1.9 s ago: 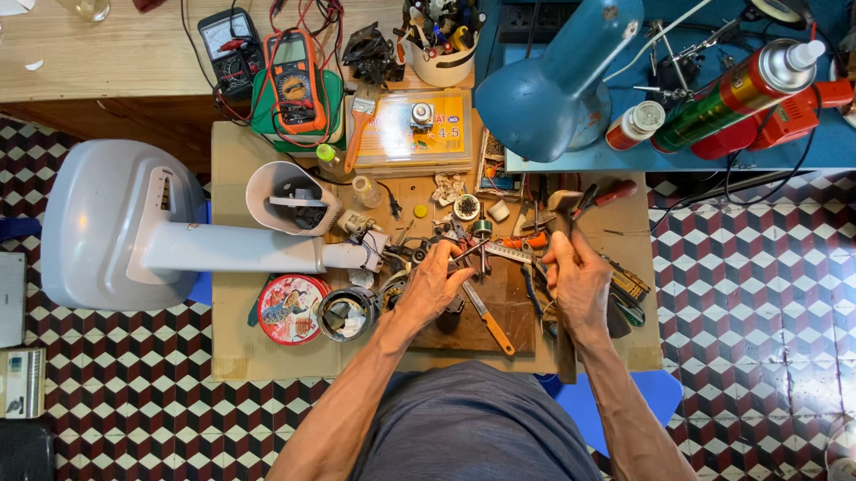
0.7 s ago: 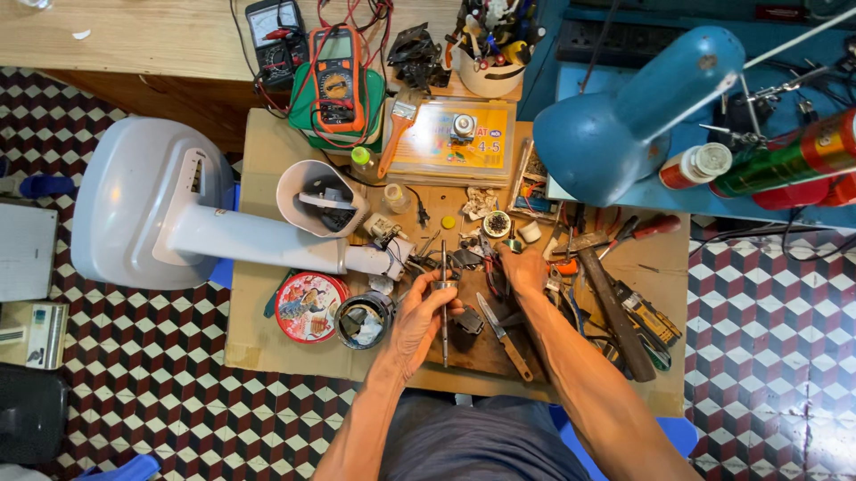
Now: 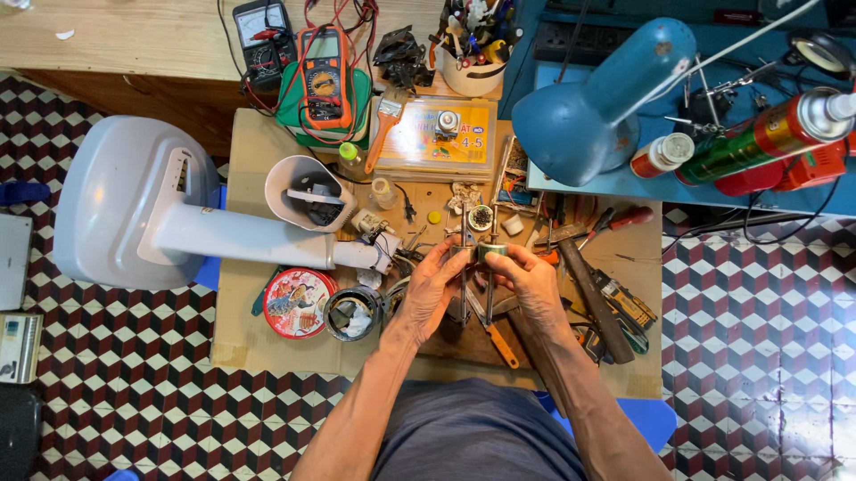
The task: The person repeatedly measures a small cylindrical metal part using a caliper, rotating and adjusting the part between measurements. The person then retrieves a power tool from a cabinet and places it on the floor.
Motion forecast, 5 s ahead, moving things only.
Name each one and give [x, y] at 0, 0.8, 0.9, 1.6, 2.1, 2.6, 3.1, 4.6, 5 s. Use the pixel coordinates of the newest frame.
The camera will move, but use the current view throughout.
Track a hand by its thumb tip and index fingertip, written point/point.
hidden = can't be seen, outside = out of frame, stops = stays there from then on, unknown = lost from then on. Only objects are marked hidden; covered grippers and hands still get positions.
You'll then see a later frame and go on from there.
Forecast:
steel motor rotor with long shaft: [464, 255] [475, 252] [476, 251] [478, 239] [480, 233] [474, 234] [475, 236] [482, 236] [481, 244]
green motor rotor with long shaft: [492, 253] [505, 255] [504, 254] [505, 246] [508, 240] [501, 240] [505, 244] [508, 243] [507, 250]
left hand: [461, 255]/[461, 238] [476, 253]/[473, 234] [476, 252]/[473, 233] [480, 241]/[479, 223] [481, 235]/[480, 217] [477, 237]/[475, 216] [476, 240]/[478, 217] [481, 237]/[478, 224] [481, 244]/[478, 230]
right hand: [496, 255]/[490, 250] [508, 260]/[500, 252] [506, 261]/[499, 253] [510, 253]/[503, 242] [513, 248]/[505, 236] [505, 247]/[498, 237] [507, 253]/[500, 237] [511, 248]/[505, 241] [509, 255]/[504, 248]

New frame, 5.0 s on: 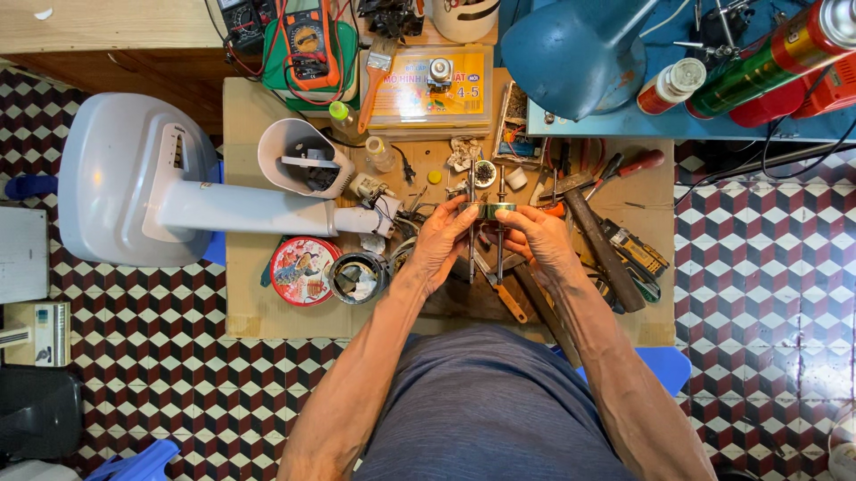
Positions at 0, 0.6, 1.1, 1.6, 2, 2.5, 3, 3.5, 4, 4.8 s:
steel motor rotor with long shaft: [472, 211] [472, 214] [468, 214] [469, 216] [469, 216] [469, 218] [469, 218] [469, 215] [466, 260] [516, 258]
green motor rotor with long shaft: [500, 211] [500, 216] [497, 214] [496, 218] [497, 216] [497, 218] [497, 219] [496, 215] [510, 220] [487, 236]
left hand: [472, 210]/[466, 198] [472, 214]/[468, 203] [470, 215]/[466, 202] [468, 217]/[465, 205] [466, 217]/[464, 205] [468, 218]/[466, 206] [467, 217]/[464, 207] [466, 213]/[468, 208] [457, 242]/[466, 254] [479, 277]/[477, 265]
right hand: [503, 214]/[497, 210] [504, 220]/[497, 215] [502, 218]/[495, 214] [501, 220]/[494, 216] [500, 219]/[494, 216] [500, 220]/[494, 219] [500, 219]/[494, 218] [501, 218]/[494, 217] [507, 230]/[521, 213] [502, 267]/[522, 241]

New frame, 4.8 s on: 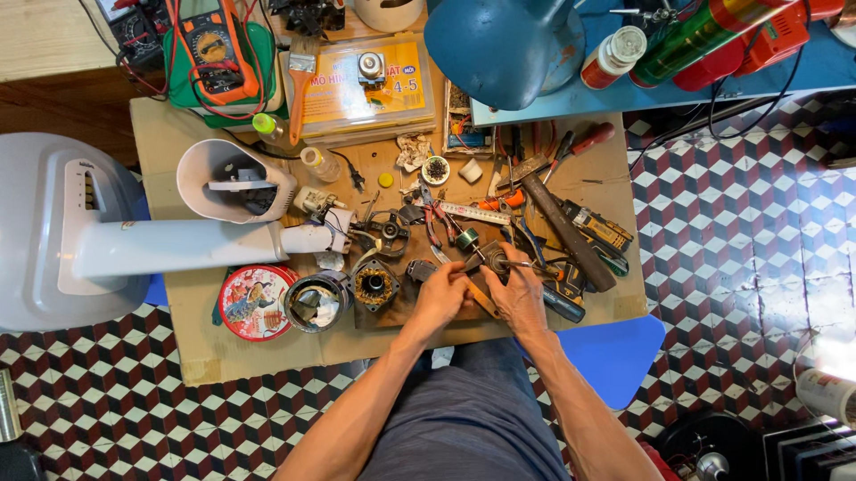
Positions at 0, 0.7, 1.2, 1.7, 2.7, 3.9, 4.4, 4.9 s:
steel motor rotor with long shaft: [498, 259] [513, 261] [508, 261] [503, 251] [407, 245] [403, 202] stops
green motor rotor with long shaft: [467, 240] [467, 240] [467, 240] [467, 240] [467, 240] [432, 196] stops
left hand: [466, 277]/[464, 265] [471, 317]/[481, 281] [478, 322]/[485, 305] [485, 286]/[489, 277] [393, 241]/[413, 229] [391, 200]/[405, 188] stops
right hand: [484, 269]/[503, 242] [498, 262]/[519, 242] [493, 264]/[513, 242] [488, 258]/[507, 232] [453, 244]/[469, 235] [435, 193]/[433, 188] [433, 195]/[432, 189] [428, 195]/[430, 186]

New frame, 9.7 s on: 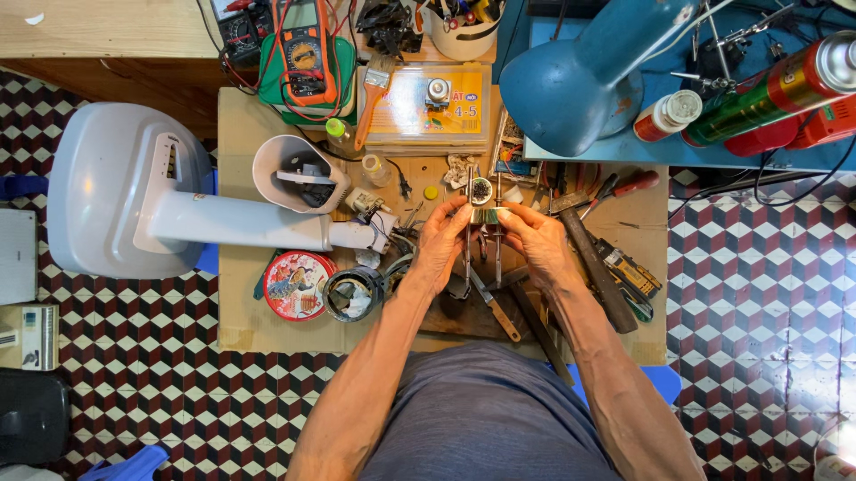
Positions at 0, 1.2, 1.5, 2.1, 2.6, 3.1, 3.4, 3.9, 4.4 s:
steel motor rotor with long shaft: [468, 214] [510, 261] [536, 276] [548, 279] [546, 278] [537, 277] [537, 274] [415, 241] [429, 231]
left hand: [466, 211]/[466, 203] [489, 250]/[501, 261] [476, 313]/[485, 286] [469, 307]/[482, 294] [465, 312]/[481, 298] [466, 309]/[482, 294] [490, 288]/[497, 273] [414, 227]/[422, 221] [420, 228]/[432, 215]
right hand: [506, 215]/[503, 205] [497, 274]/[520, 253] [521, 272]/[545, 263] [533, 271]/[563, 260] [533, 275]/[556, 265] [522, 272]/[551, 259] [521, 277]/[552, 260] [483, 260]/[491, 234] [482, 239]/[501, 228]

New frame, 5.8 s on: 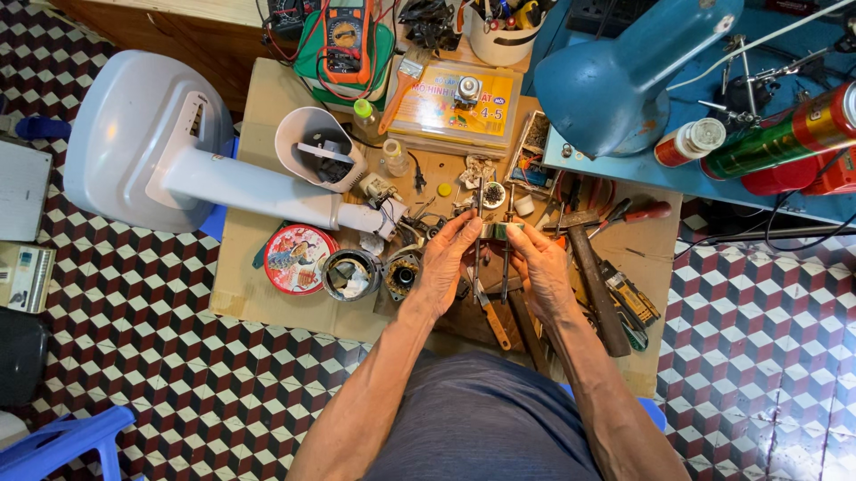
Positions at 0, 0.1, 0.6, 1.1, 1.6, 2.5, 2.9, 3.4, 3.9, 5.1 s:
left hand: [475, 225]/[479, 214] [475, 225]/[479, 214] [476, 226]/[480, 215] [478, 224]/[481, 212] [484, 220]/[487, 207] [487, 214]/[491, 200] [488, 214]/[491, 202] [487, 213]/[490, 200] [484, 213]/[487, 202] [484, 213]/[478, 198]
right hand: [514, 232]/[503, 220] [513, 231]/[501, 220] [514, 231]/[505, 217] [515, 230]/[504, 215] [520, 227]/[508, 218] [526, 224]/[515, 206] [526, 223]/[514, 211] [526, 222]/[514, 210] [522, 220]/[511, 208] [516, 217]/[506, 208]

